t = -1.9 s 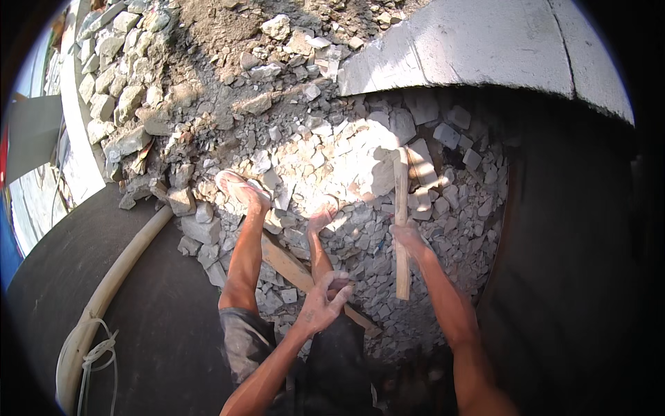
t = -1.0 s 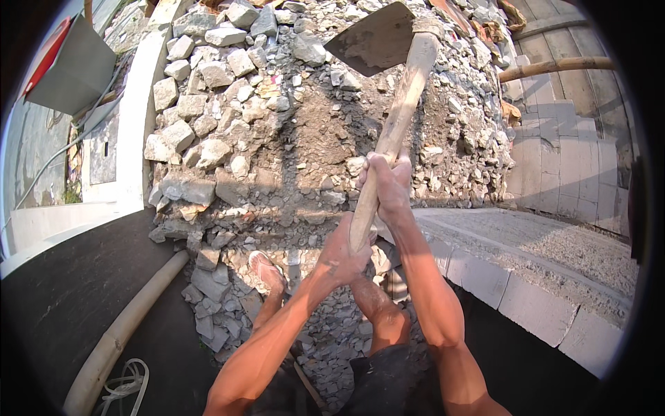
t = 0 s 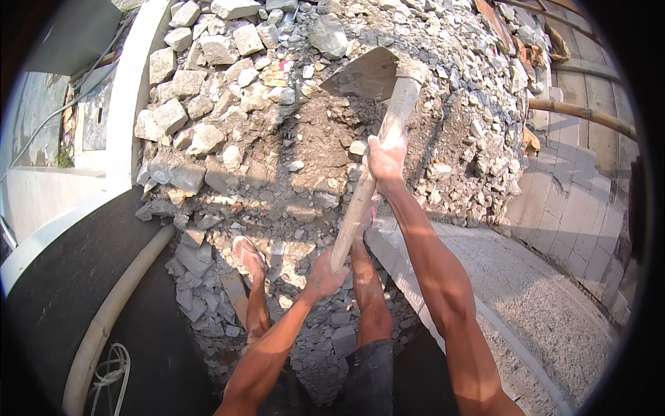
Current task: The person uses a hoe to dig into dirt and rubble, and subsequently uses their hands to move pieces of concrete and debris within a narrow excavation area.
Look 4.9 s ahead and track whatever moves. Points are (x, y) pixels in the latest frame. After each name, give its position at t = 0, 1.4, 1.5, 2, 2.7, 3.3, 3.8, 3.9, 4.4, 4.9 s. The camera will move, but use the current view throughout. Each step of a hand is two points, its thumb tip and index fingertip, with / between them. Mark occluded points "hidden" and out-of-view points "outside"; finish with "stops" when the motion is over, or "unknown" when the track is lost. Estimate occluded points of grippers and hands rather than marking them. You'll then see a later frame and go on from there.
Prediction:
wooden-handled hoe: (391, 130) (409, 148) (410, 143) (403, 158) (372, 155) (386, 137) (415, 118) (397, 122) (378, 193) (384, 158)
left hand: (346, 266)/(343, 250) (349, 251)/(344, 238) (342, 262)/(337, 249) (339, 277)/(335, 261) (341, 285)/(335, 272) (336, 258)/(334, 246) (330, 237)/(328, 224) (337, 248)/(334, 239) (319, 313)/(318, 299) (328, 277)/(325, 265)
right hand: (371, 139)/(390, 130) (395, 125)/(397, 131) (391, 139)/(392, 143) (383, 157)/(387, 160) (365, 165)/(368, 171) (367, 132)/(371, 138) (391, 111)/(393, 116) (379, 126)/(380, 132) (356, 204)/(364, 201) (362, 161)/(364, 162)

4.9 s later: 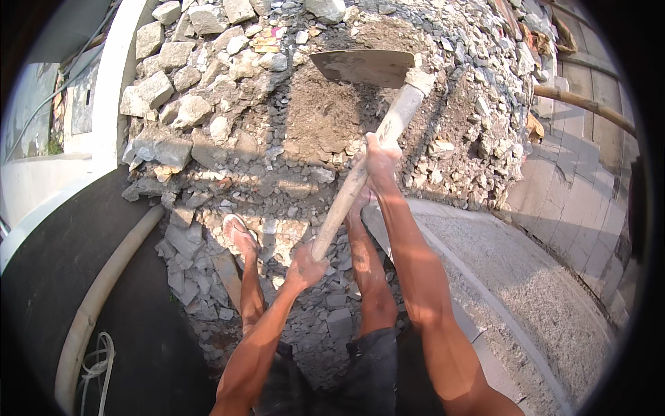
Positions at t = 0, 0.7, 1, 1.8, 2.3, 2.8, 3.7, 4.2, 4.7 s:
wooden-handled hoe: (391, 129) (368, 151) (392, 114) (384, 161) (349, 206) (373, 5) (385, 54) (333, 81) (309, 69)
left hand: (327, 258)/(324, 244) (339, 284)/(334, 279) (328, 254)/(324, 246) (317, 283)/(311, 270) (319, 314)/(314, 308) (362, 98)/(350, 99) (325, 218)/(320, 206) (323, 230)/(319, 224) (323, 213)/(317, 208)
right hand: (366, 131)/(369, 133) (351, 164)/(355, 167) (363, 127)/(363, 134) (351, 176)/(354, 177) (334, 217)/(344, 210) outside (338, 89)/(368, 72) (311, 106)/(328, 95) (294, 90)/(309, 77)

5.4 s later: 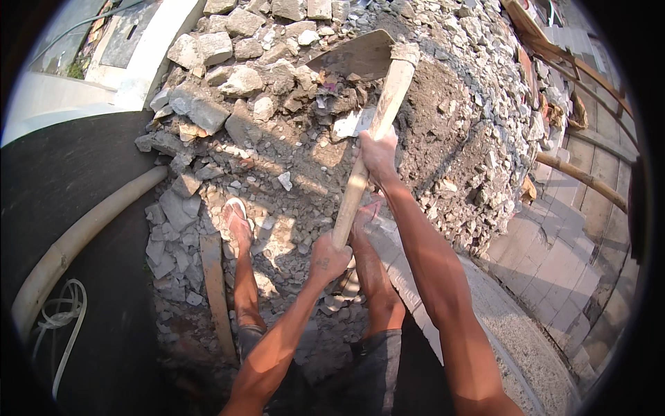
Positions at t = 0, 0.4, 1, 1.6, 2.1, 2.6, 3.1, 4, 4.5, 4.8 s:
wooden-handled hoe: (384, 114) (387, 88) (364, 60) (403, 102) (355, 180) (346, 230) (341, 227) (314, 222) (325, 44) (297, 38)
left hand: (344, 249)/(336, 242) (328, 228)/(324, 218) (328, 196)/(323, 188) (336, 242)/(334, 232) (318, 293)/(313, 287) (306, 331)/(301, 322) (319, 327)/(314, 323) (305, 335)/(301, 335) (302, 161)/(296, 152) (304, 160)/(300, 157)
right hand: (357, 134)/(365, 132) (350, 110)/(363, 104) (338, 77)/(353, 67) (363, 123)/(373, 117) (333, 198)/(341, 195) (321, 245)/(330, 240) (325, 239)/(333, 234) (298, 244)/(308, 231) (306, 36)/(321, 35) (286, 48)/(290, 50)

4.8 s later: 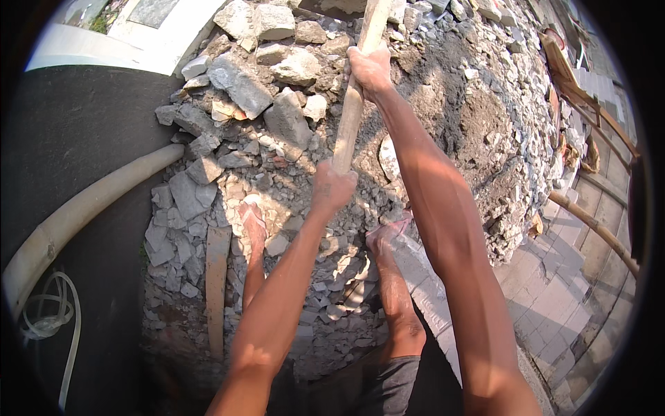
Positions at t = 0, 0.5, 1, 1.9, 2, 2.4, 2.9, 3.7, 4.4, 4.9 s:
wooden-handled hoe: (370, 42) (368, 67) (349, 131) (366, 246) (376, 241) (458, 126) (427, 167) (395, 176) (331, 285) (353, 183)
left hand: (354, 175)/(347, 171) (349, 214)/(341, 215) (330, 296)/(324, 296) (333, 356)/(326, 351) (337, 352)/(330, 346) (386, 241)/(379, 233) (354, 293)/(350, 281) (345, 307)/(338, 303) (327, 377)/(324, 380) (327, 306)/(321, 304)
right hand: (353, 50)/(357, 53) (343, 87)/(353, 88) (325, 167)/(344, 150) (346, 270)/(350, 267) (354, 265)/(359, 259) (433, 135)/(439, 137) (391, 193)/(397, 189) (367, 209)/(373, 204) (319, 304)/(326, 299) (337, 213)/(346, 206)

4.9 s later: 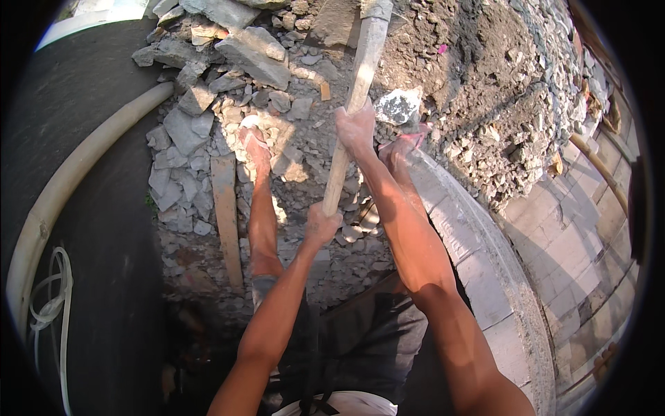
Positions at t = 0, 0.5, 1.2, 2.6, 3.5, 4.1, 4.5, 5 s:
wooden-handled hoe: (362, 83) (380, 192) (347, 171) (359, 119) (351, 182) (433, 142) (465, 129) (397, 155)
pale rounded concrete chunk: (398, 106) (398, 106) (331, 153) (327, 169) hidden hidden hidden hidden
left hand: (339, 222)/(333, 220) (350, 297)/(345, 293) (295, 263)/(290, 260) (328, 224)/(327, 223) (308, 277)/(304, 271) (347, 207)/(344, 199) (351, 189)/(348, 179) (330, 240)/(326, 237)
right hand: (345, 116)/(355, 108) (358, 216)/(364, 210) (323, 177)/(328, 179) (344, 137)/(355, 133) (330, 210)/(335, 208) (412, 141)/(411, 144) (432, 127)/(435, 131) (373, 166)/(372, 168)

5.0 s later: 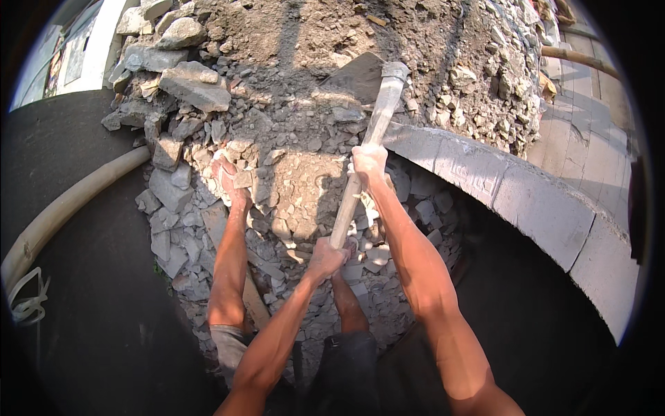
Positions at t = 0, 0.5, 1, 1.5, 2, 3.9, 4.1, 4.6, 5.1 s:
wooden-handled hoe: (376, 130) (321, 265) (354, 101) (331, 193) (332, 160) (295, 295) (325, 256) (305, 282) (282, 274)
left hand: (340, 254)/(336, 255) (321, 352)/(322, 355) (326, 224)/(319, 219) (317, 305)/(315, 308) (327, 288)/(321, 285) (311, 363)/(308, 365) (319, 333)/(316, 331) (308, 352)/(306, 355) (295, 350)/(293, 349)
right hand: (356, 153)/(357, 156) (313, 283)/(321, 276) (341, 118)/(352, 111) (306, 216)/(311, 210) (315, 195)/(326, 180) (287, 312)/(292, 306) (311, 273)/(316, 268) (299, 292)/(304, 286) (317, 248)/(322, 245)

